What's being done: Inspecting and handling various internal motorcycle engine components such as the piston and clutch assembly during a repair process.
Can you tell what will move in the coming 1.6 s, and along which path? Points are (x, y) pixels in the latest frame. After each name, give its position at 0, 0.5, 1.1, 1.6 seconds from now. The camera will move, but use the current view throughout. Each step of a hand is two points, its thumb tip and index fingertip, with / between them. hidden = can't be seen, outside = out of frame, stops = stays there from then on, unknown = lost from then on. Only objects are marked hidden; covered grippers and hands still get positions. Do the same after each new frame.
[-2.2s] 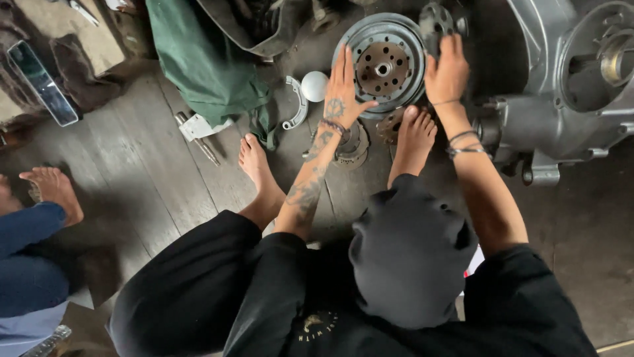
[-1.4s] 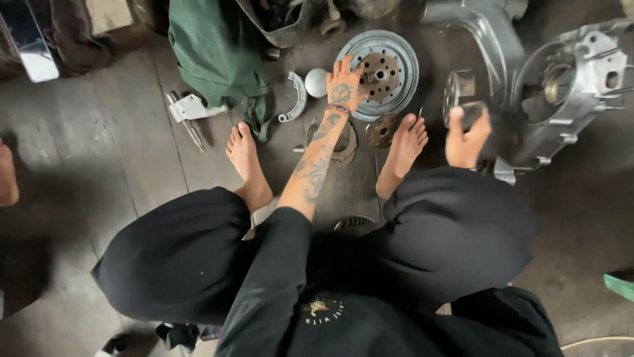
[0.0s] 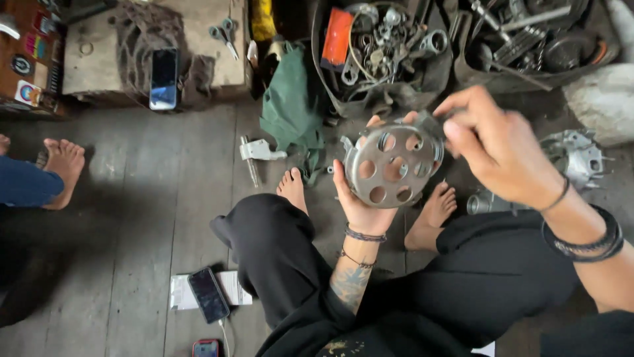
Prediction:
perforated metal clutch basket: (394, 166) (401, 173) (402, 173) (422, 184)
black-handled wire brush: (436, 129) (444, 131) (457, 136) (456, 171)
left hand: (338, 159)/(377, 122) (351, 174)/(381, 129) (360, 185)/(390, 128) (418, 207)/(423, 136)
right hand: (456, 125)/(448, 106) (434, 140)/(443, 137) (454, 140)/(456, 128) (454, 161)/(465, 157)

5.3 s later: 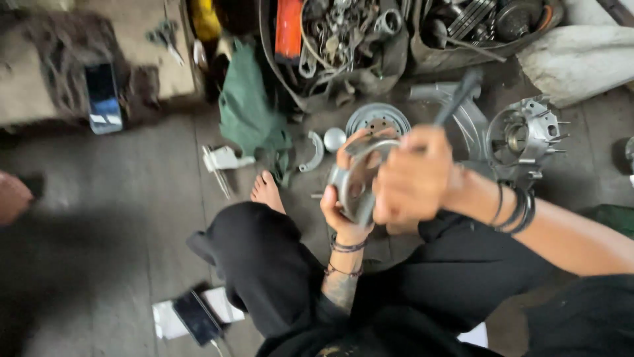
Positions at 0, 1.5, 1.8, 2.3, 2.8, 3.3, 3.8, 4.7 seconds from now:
perforated metal clutch basket: (363, 180) (334, 174) (338, 174) (341, 177) (343, 182) (316, 170) stops
black-handled wire brush: (436, 124) (420, 127) (419, 126) (419, 119) (446, 104) (404, 150) (416, 121) (368, 159)
left hand: (330, 192)/(360, 139) (289, 180)/(316, 129) (314, 180)/(317, 138) (288, 178)/(323, 154) (293, 185)/(325, 126) (273, 185)/(284, 132) (266, 187)/(282, 131) (275, 191)/(285, 132)
right hand: (376, 185)/(395, 189) (367, 174)/(377, 179) (366, 174)/(375, 178) (373, 158)/(385, 164) (399, 111)/(408, 122) (362, 162)/(366, 149) (370, 125)/(379, 120) (346, 163)/(359, 155)

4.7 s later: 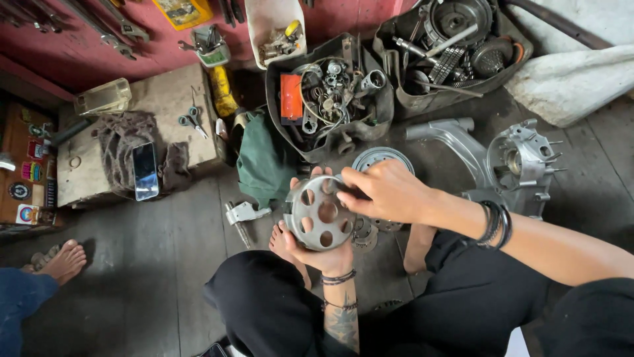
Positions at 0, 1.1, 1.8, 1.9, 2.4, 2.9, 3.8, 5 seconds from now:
perforated metal clutch basket: (321, 212) (329, 215) (333, 214) (334, 216) (335, 218) (331, 217) (333, 210) (345, 221)
black-handled wire brush: (362, 192) (389, 230) (388, 225) (392, 224) (394, 247) (387, 259) (393, 263) (366, 182)
left hand: (284, 230)/(289, 180) (294, 237)/(301, 180) (295, 227)/(303, 183) (306, 235)/(312, 178) (312, 240)/(320, 178) (314, 241)/(322, 178) (315, 245)/(322, 181) (327, 247)/(325, 182)
right hand: (343, 198)/(354, 190) (348, 194)/(368, 196) (350, 190)/(369, 193) (353, 184)/(372, 187) (345, 208)/(368, 210) (337, 227)/(355, 227) (337, 236)/(348, 229) (360, 191)/(351, 178)

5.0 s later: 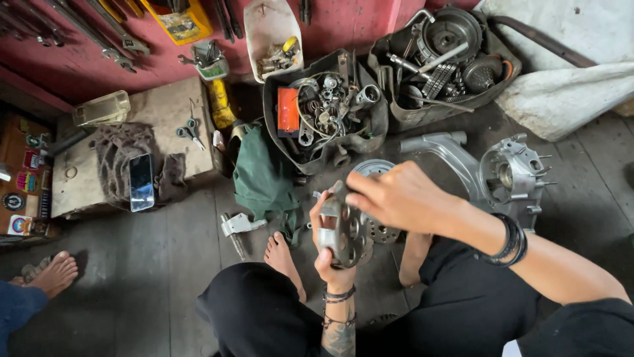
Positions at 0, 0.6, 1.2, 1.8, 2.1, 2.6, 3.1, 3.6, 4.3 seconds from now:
perforated metal clutch basket: (342, 229) (350, 234) (345, 236) (365, 223) (363, 216) (363, 218) (363, 221) (360, 225) (356, 230)
black-handled wire brush: (362, 190) (401, 179) (405, 187) (395, 181) (402, 156) (380, 184) (391, 171) (391, 169) (383, 182)
left hand: (324, 254)/(322, 191) (347, 259)/(334, 199) (337, 254)/(325, 187) (320, 204)/(351, 187) (385, 240)/(354, 198) (391, 239)/(356, 181) (393, 247)/(357, 180) (390, 239)/(362, 181) (393, 240)/(357, 179)
right hand: (357, 199)/(348, 186) (351, 202)/(360, 190) (354, 214)/(357, 209) (350, 203)/(364, 202) (362, 180)/(376, 188) (354, 230)/(363, 230) (365, 212)/(373, 217) (363, 212)/(369, 216) (359, 220)/(368, 225)

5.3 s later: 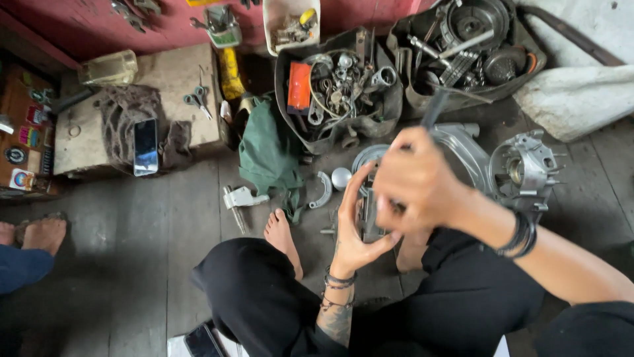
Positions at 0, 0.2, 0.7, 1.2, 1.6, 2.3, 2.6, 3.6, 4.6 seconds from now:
perforated metal clutch basket: (371, 208) (364, 205) (308, 204) (271, 222) (278, 219) (322, 187) (343, 179) (305, 182) (306, 190)
black-handled wire brush: (413, 149) (404, 156) (361, 190) (347, 209) (351, 200) (380, 219) (385, 216) (405, 136) (386, 202)
left hand: (400, 235)/(370, 164) (396, 228)/(368, 160) (280, 212)/(296, 166) (280, 217)/(273, 174) (291, 205)/(291, 162) (307, 193)/(323, 152) (320, 197)/(337, 166) (321, 183)/(295, 176) (322, 202)/(301, 181)
right hand: (377, 191)/(388, 197) (372, 197)/(384, 201) (353, 191)/(349, 183) (352, 210)/(339, 191) (361, 209)/(351, 189) (384, 217)/(376, 200) (385, 215)/(383, 201) (404, 151)/(417, 145) (383, 209)/(385, 200)

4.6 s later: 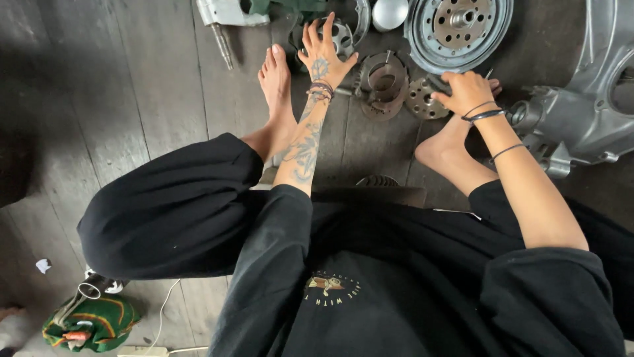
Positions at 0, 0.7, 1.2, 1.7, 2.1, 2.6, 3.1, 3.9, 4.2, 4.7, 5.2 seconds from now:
perforated metal clutch basket: (335, 42) (340, 55) stops
black-handled wire brush: (446, 87) (388, 97) (381, 102) (444, 54) (594, 80) (496, 152) (418, 204) (555, 210) outside (610, 202) (545, 241)
flat steel clutch plate ring: (382, 78) (379, 79) (381, 86) (424, 42) (468, 122) (421, 124) (407, 113) (434, 148) (479, 130) (444, 117) (471, 166)
left hand: (355, 56)/(332, 15) (355, 85)/(347, 84) (340, 83)/(333, 82) (378, 35)/(376, 9) (396, 88)/(522, 55) (357, 123)/(445, 114) (342, 130)/(436, 68) (365, 121)/(466, 87) (387, 155)/(472, 104) (379, 163)/(429, 84) (374, 251)/(454, 87)
right hand: (437, 97)/(447, 83) (384, 104)/(384, 85) (376, 113)/(380, 93) (422, 65)/(419, 54) (546, 111)/(547, 100) (504, 150)/(516, 109) (425, 196)/(428, 168) (476, 226)/(478, 213) (559, 172)/(611, 118) (520, 190)/(541, 168) (525, 238)/(538, 232)

